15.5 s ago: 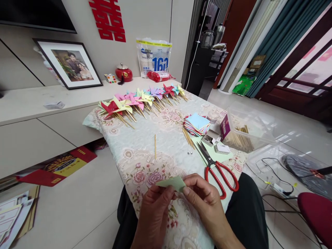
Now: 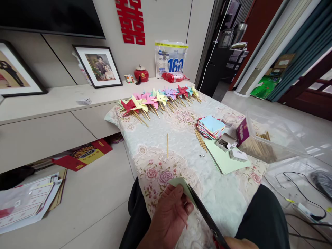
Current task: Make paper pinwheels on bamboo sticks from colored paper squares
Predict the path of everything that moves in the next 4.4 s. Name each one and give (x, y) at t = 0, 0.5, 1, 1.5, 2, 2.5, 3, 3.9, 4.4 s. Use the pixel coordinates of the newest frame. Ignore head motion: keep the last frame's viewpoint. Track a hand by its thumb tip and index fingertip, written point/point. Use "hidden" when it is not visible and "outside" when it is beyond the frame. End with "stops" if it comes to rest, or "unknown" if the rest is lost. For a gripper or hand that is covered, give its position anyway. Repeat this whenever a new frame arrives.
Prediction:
light green paper square: (181, 186) (181, 185) (179, 180) (184, 166) (191, 161) (196, 166) (196, 166) (194, 165) (195, 162)
red-handled scissors: hidden hidden hidden (227, 166) (235, 164) stops
left hand: (183, 187)/(178, 187) (183, 186)/(178, 186) (180, 179)/(173, 178) (188, 167)/(181, 167) (193, 159)/(188, 159) (192, 162)/(191, 155) (193, 164)/(191, 157) (191, 163)/(188, 158) (192, 165)/(187, 161)

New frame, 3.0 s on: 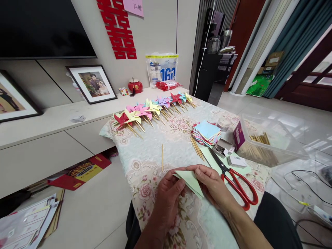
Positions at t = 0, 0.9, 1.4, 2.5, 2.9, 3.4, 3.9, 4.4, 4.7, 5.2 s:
light green paper square: (190, 181) (188, 180) (189, 176) (188, 173) (194, 179) (194, 182) (191, 183) (188, 181) (189, 184) (188, 186)
left hand: (186, 179)/(185, 171) (184, 179)/(182, 172) (185, 180)/(181, 175) (184, 181)/(180, 173) (189, 183)/(186, 178) (186, 185)/(184, 176) (188, 184)/(186, 177) (184, 181)/(184, 175) (185, 184)/(183, 175) (189, 188)/(186, 172)
right hand: (194, 170)/(185, 170) (193, 174)/(185, 168) (196, 170)/(188, 165) (196, 176)/(193, 161) (196, 175)/(193, 163) (198, 170)/(197, 172) (197, 169)/(193, 171) (198, 171)/(191, 167) (198, 173)/(191, 167) (195, 179)/(190, 164)

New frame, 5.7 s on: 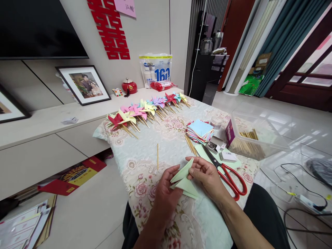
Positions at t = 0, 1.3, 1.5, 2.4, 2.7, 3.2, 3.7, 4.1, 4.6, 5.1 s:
light green paper square: (185, 181) (176, 171) (176, 172) (179, 175) (178, 172) (183, 166) (181, 177) (180, 173) (181, 181) (187, 163)
left hand: (186, 184)/(180, 167) (183, 175)/(175, 164) (184, 177)/(176, 165) (181, 175)/(178, 162) (184, 176)/(177, 162) (173, 174)/(181, 162) (178, 173)/(179, 166) (180, 169)/(182, 163) (183, 174)/(183, 169) (177, 160)/(183, 155)
right hand: (188, 169)/(186, 160) (183, 177)/(189, 149) (187, 172)/(189, 150) (188, 171)/(187, 154) (190, 170)/(188, 153) (189, 170)/(188, 154) (189, 169)/(188, 154) (189, 170)/(186, 156) (189, 173)/(186, 157) (197, 162)/(196, 150)

